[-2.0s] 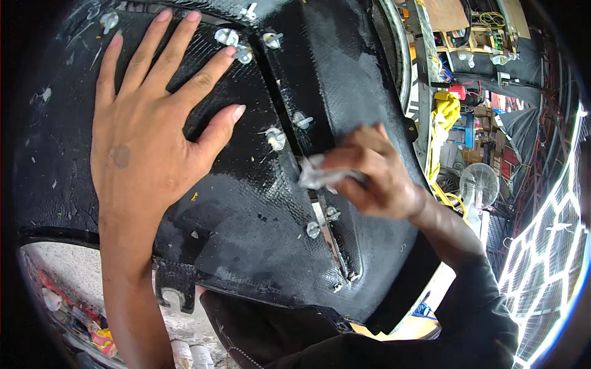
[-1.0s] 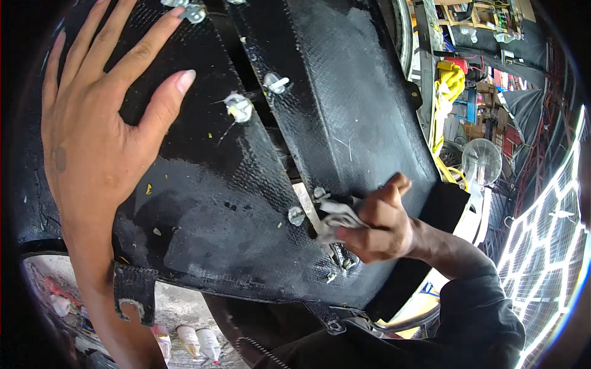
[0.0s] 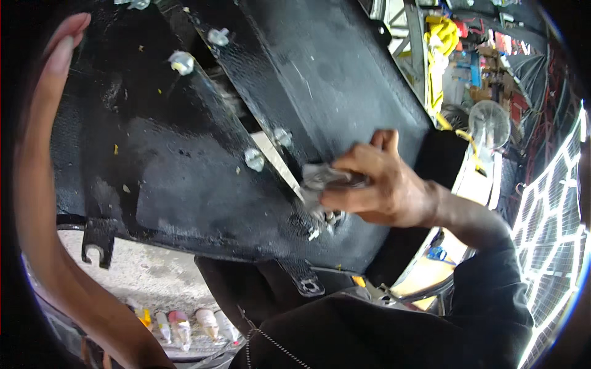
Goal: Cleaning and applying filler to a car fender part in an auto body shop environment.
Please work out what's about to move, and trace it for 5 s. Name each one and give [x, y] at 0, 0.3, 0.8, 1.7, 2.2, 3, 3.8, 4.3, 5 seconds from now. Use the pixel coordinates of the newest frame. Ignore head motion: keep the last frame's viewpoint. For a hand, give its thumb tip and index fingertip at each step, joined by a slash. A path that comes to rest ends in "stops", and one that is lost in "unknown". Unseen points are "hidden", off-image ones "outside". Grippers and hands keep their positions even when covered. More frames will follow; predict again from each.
crumpled white rag: [323, 182] [315, 205] [304, 208] [455, 180] [375, 236] [324, 234] [327, 241] [319, 214] [304, 221]
left hand: [74, 60]/[88, 31] [282, 218]/[265, 185] [287, 240]/[259, 187] [295, 234]/[290, 212] [317, 209]/[295, 195] [298, 240]/[297, 193] [288, 235]/[288, 190] outside outside
right hand: [340, 194]/[330, 202] [327, 222]/[322, 228] [312, 217]/[308, 216] [464, 186]/[469, 179] [370, 255]/[387, 227] [323, 255]/[334, 235] [329, 258]/[333, 238] [323, 241]/[325, 216] [319, 247]/[314, 219]

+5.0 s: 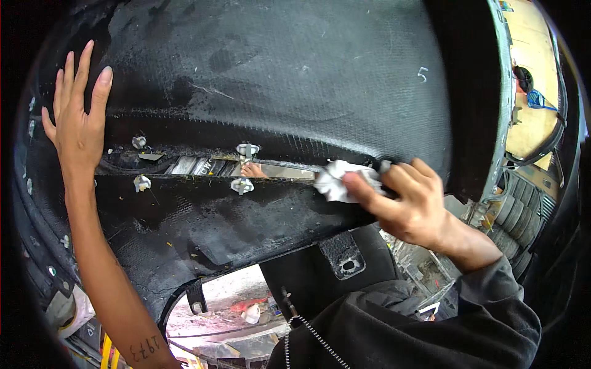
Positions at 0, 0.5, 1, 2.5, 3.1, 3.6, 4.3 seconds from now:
crumpled white rag: [344, 181] [359, 187] [395, 173] [373, 180] [314, 182] [353, 186] [238, 182]
left hand: [108, 77]/[92, 46] [105, 78]/[91, 46] [106, 79]/[91, 45] [109, 74]/[94, 43] [111, 79]/[94, 48] [108, 74]/[91, 41] [62, 144]/[87, 123]
right hand: [377, 196]/[348, 179] [380, 205]/[359, 184] [405, 201]/[396, 169] [386, 210]/[354, 182] [360, 205]/[317, 186] [382, 200]/[341, 182] [324, 185]/[292, 174]

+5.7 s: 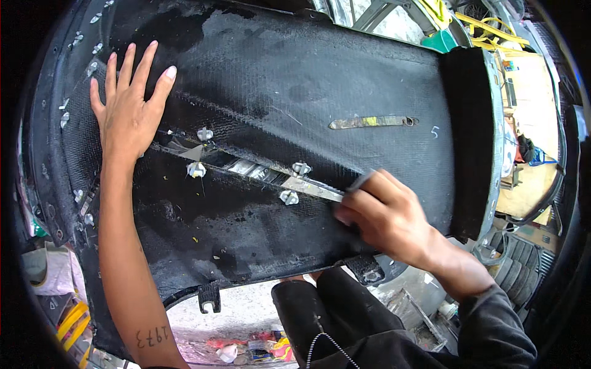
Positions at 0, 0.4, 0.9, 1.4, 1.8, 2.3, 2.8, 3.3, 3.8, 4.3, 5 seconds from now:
crumpled white rag: [358, 185] [324, 158] [366, 191] [379, 206] [384, 191] [376, 205] [368, 219] [371, 230] [432, 189] [342, 187] [361, 203]
right hand: [352, 216]/[349, 207] [320, 197]/[327, 189] [381, 227]/[358, 213] [375, 222]/[368, 211] [381, 224]/[362, 206] [350, 217]/[341, 209] [364, 218]/[364, 209] [358, 214]/[351, 207] [388, 200]/[399, 179] [354, 212]/[334, 196] [366, 225]/[349, 214]

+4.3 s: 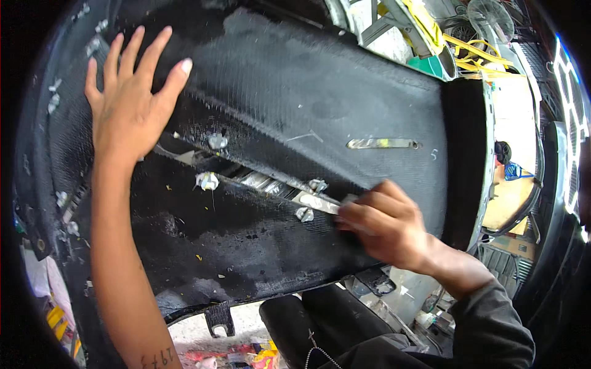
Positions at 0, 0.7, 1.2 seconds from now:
crumpled white rag: [349, 203] [367, 218] [336, 195]
right hand: [358, 227]/[344, 212] [369, 239]/[357, 229] [357, 228]/[339, 213]

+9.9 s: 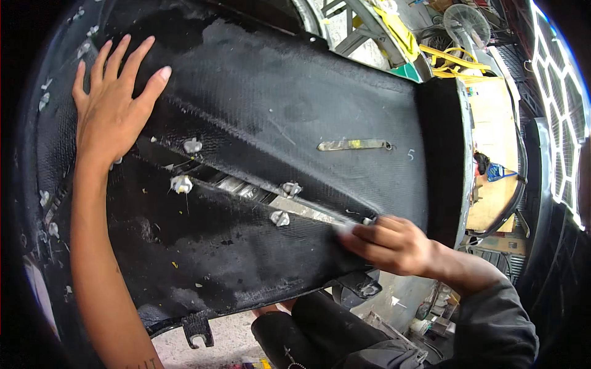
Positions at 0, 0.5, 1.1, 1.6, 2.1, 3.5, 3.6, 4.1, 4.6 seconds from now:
crumpled white rag: [349, 227] [365, 214] hidden hidden [337, 212] hidden hidden hidden [321, 217]
right hand: [364, 249]/[342, 235] [346, 253]/[329, 244] [358, 238]/[336, 221] [334, 232]/[311, 217] [329, 231]/[326, 217] [380, 340]/[370, 333] [349, 265]/[337, 250] [320, 224]/[325, 218] [348, 238]/[324, 228]

